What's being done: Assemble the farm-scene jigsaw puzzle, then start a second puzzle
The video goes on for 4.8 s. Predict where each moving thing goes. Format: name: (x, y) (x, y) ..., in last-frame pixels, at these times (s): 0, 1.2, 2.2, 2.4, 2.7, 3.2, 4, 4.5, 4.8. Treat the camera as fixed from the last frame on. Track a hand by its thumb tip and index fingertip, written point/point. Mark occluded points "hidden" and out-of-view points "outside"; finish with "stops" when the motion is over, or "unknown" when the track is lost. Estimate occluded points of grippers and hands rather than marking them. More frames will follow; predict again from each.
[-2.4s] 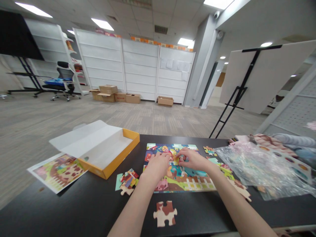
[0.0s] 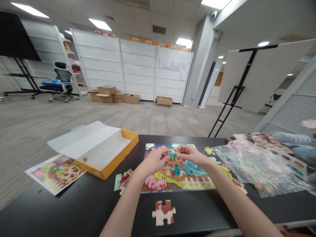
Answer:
teal farmer puzzle piece: (172, 155) (170, 165) stops
left hand: (169, 157)/(173, 154) (166, 170)/(167, 168) (165, 164)/(166, 166) (164, 166)/(166, 168) (164, 165)/(166, 167) (162, 163)/(165, 164) (166, 169)/(166, 167) (168, 172)/(166, 167) (168, 175)/(166, 167)
right hand: (177, 157)/(177, 156) (176, 172)/(175, 167) (177, 173)/(171, 166) (177, 175)/(171, 166) (176, 176)/(169, 164) (175, 175)/(169, 166) (173, 175)/(170, 165) (173, 176)/(170, 165) (175, 175)/(174, 167)

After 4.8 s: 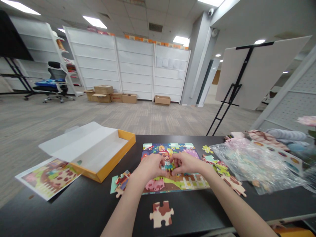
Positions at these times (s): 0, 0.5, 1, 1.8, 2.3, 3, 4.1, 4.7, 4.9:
mint green sky puzzle piece: hidden (210, 158) (210, 158) (210, 158) (210, 158) hidden (211, 157) (182, 152) (164, 157)
left hand: (166, 175)/(163, 167) (166, 174)/(163, 168) (166, 174)/(163, 168) (171, 170)/(171, 166) (170, 174)/(169, 168) (168, 175)/(169, 164) (161, 174)/(161, 165) (161, 165)/(162, 154) (161, 165)/(166, 148)
right hand: (173, 175)/(172, 167) (172, 174)/(170, 167) (172, 173)/(171, 168) (178, 162)/(173, 164) (178, 164)/(174, 165) (184, 153)/(183, 154) (210, 164)/(210, 156) (183, 150)/(181, 148) (166, 152)/(165, 152)

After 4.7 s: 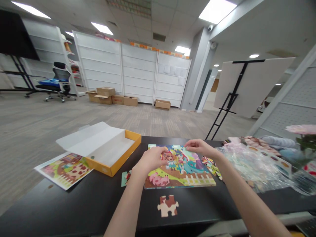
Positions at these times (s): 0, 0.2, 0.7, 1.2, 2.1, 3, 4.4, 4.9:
mint green sky puzzle piece: (187, 151) (171, 155) (169, 148) (170, 144) (172, 146) stops
left hand: (167, 163)/(167, 153) (167, 162)/(171, 148) (165, 151)/(169, 146) (166, 162)/(165, 159) (167, 164)/(166, 162) (166, 164)/(165, 163) (177, 158)/(172, 150) (177, 160)/(172, 152)
right hand: (186, 149)/(185, 149) (172, 151)/(169, 151) (171, 146)/(169, 146) (174, 143)/(171, 143) (174, 146)/(168, 141) (172, 148)/(168, 148) (177, 151)/(174, 145) (175, 149)/(172, 147)

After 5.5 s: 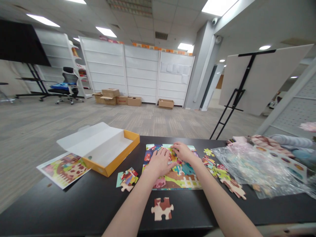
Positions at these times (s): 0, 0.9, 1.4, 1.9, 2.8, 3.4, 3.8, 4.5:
red-striped barn wall puzzle piece: hidden (211, 162) (209, 161) (201, 146) (165, 147) (166, 149) (162, 144) (164, 154)
left hand: (177, 162)/(171, 153) (171, 160)/(167, 157) (169, 158)/(165, 155) (169, 156)/(168, 154) (161, 152)/(163, 142) (165, 154)/(166, 145) (157, 144)/(158, 145) (154, 151)/(155, 150)
right hand: (174, 149)/(170, 148) (226, 171)/(215, 165) (211, 163)/(212, 163) (204, 148)/(205, 151) (170, 144)/(169, 146) (168, 145)/(168, 148) (167, 146)/(168, 147) (171, 152)/(169, 154)

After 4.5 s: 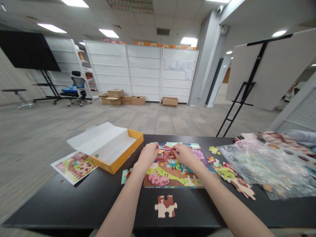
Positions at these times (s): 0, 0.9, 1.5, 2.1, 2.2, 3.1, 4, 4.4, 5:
red barn roof puzzle piece: (213, 161) (213, 161) (213, 161) (213, 161) (213, 161) (212, 159) (162, 144) (161, 146) (160, 146)
left hand: (157, 149)/(158, 148) (150, 151)/(153, 150) (154, 153)/(158, 148) (154, 153)/(158, 147) (154, 153)/(158, 148) (154, 155)/(158, 151) (155, 159)/(160, 156) stops
right hand: (174, 150)/(173, 152) (167, 156)/(163, 152) (165, 159)/(162, 152) (164, 160)/(162, 154) (164, 161)/(161, 154) (215, 161)/(216, 157) (165, 140)/(161, 141) (162, 145)/(160, 142) (163, 147)/(160, 144)

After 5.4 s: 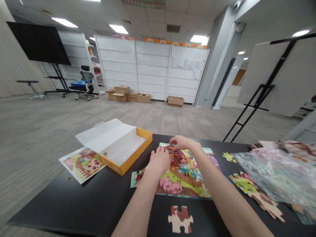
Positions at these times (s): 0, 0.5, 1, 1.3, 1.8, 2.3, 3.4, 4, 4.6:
barn window puzzle piece: (245, 176) (245, 176) (245, 176) (246, 176) (247, 176) (248, 173) (166, 157) (168, 157) (169, 157)
left hand: (169, 156)/(167, 152) (171, 157)/(167, 153) (171, 157)/(169, 152) (172, 158)/(169, 152) (172, 158)/(171, 153) (171, 159)/(171, 153) (161, 149)/(163, 145) (162, 159)/(163, 152) (161, 151)/(164, 146)
right hand: (174, 151)/(170, 145) (173, 151)/(169, 146) (178, 141)/(174, 137) (198, 148)/(194, 144) (259, 185)/(241, 173) (248, 170)/(251, 171) (186, 152)/(184, 151) (181, 156)/(182, 160) (180, 157)/(182, 160)

